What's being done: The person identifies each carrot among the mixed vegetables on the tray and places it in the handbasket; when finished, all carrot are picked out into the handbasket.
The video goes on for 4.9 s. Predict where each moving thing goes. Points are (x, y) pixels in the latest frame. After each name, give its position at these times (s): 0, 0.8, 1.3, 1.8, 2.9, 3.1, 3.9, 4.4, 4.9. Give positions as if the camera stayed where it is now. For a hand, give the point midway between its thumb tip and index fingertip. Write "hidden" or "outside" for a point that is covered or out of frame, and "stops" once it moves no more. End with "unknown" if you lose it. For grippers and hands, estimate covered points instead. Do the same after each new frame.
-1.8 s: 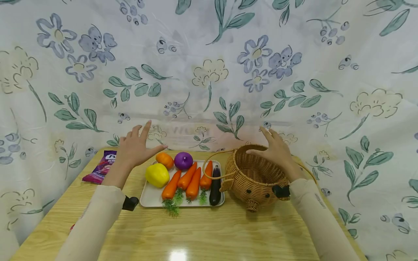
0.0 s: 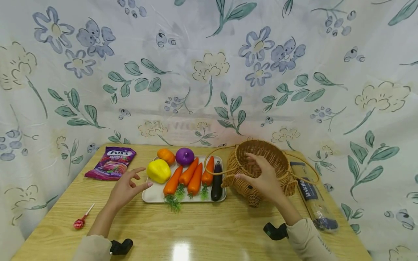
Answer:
left hand: (144, 175) (144, 185) stops
right hand: (237, 165) (221, 177) (199, 186) (190, 187) (187, 189) (186, 188) (189, 189) (190, 186) (191, 185)

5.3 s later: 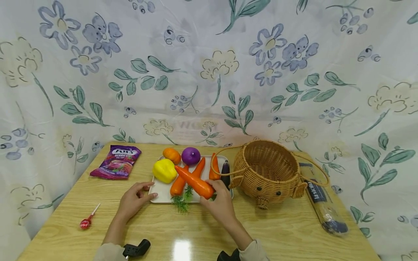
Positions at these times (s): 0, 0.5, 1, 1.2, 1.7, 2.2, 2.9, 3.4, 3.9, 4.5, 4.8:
orange toy carrot: (195, 183) (198, 186) (206, 189) (209, 186) (218, 182) (229, 176) (246, 162) (261, 154) (268, 151) (272, 151) (268, 152)
right hand: (198, 190) (203, 191) (211, 192) (214, 190) (225, 185) (234, 179) (253, 165) (267, 158) (275, 154) (277, 153) (274, 153)

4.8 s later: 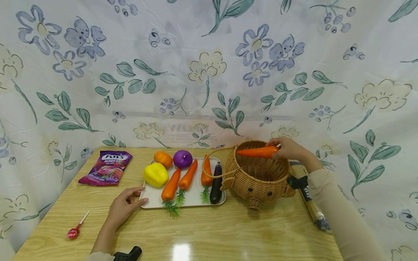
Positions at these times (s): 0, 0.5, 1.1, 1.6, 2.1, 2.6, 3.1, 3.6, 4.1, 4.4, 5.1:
orange toy carrot: (259, 152) (254, 154) (251, 156) (250, 158) (249, 160) (249, 164) (251, 167) stops
right hand: (265, 153) (260, 154) (254, 156) (254, 158) (255, 161) (254, 164) (256, 168) (254, 165) (244, 152) (235, 151) (193, 183)

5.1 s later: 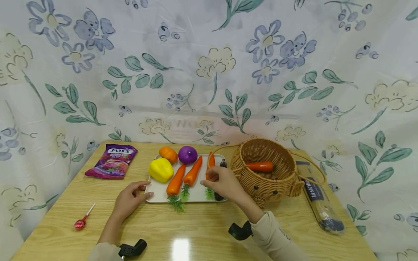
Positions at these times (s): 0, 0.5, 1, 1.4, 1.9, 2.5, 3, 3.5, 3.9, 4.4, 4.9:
orange toy carrot: (211, 165) (211, 165) (211, 165) (211, 164) (208, 165) (206, 166) (204, 168) (195, 175) (196, 178) (203, 181) (231, 166)
right hand: (199, 179) (194, 184) (198, 176) (200, 173) (203, 169) (202, 169) (198, 171) (193, 181) (196, 184) (207, 185) (235, 170)

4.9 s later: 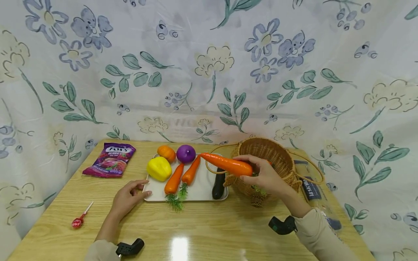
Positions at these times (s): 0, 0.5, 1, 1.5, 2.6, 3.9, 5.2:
orange toy carrot: (229, 165) (257, 155) (269, 152) (274, 153) (262, 152) (256, 157) (259, 167)
right hand: (233, 169) (261, 159) (273, 155) (277, 154) (263, 152) (256, 158) (250, 155)

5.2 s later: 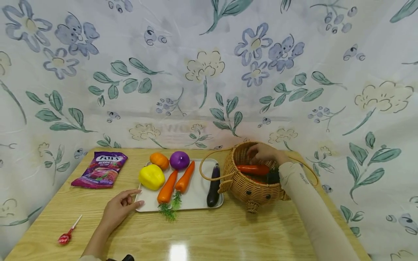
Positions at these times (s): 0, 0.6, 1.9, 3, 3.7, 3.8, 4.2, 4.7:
orange toy carrot: (185, 178) (185, 178) (185, 174) (191, 173) (188, 171) (192, 171) (211, 166) (238, 156)
right hand: (244, 159) (232, 157) (177, 179) (185, 181) (186, 179) (189, 178) (209, 171) (238, 160)

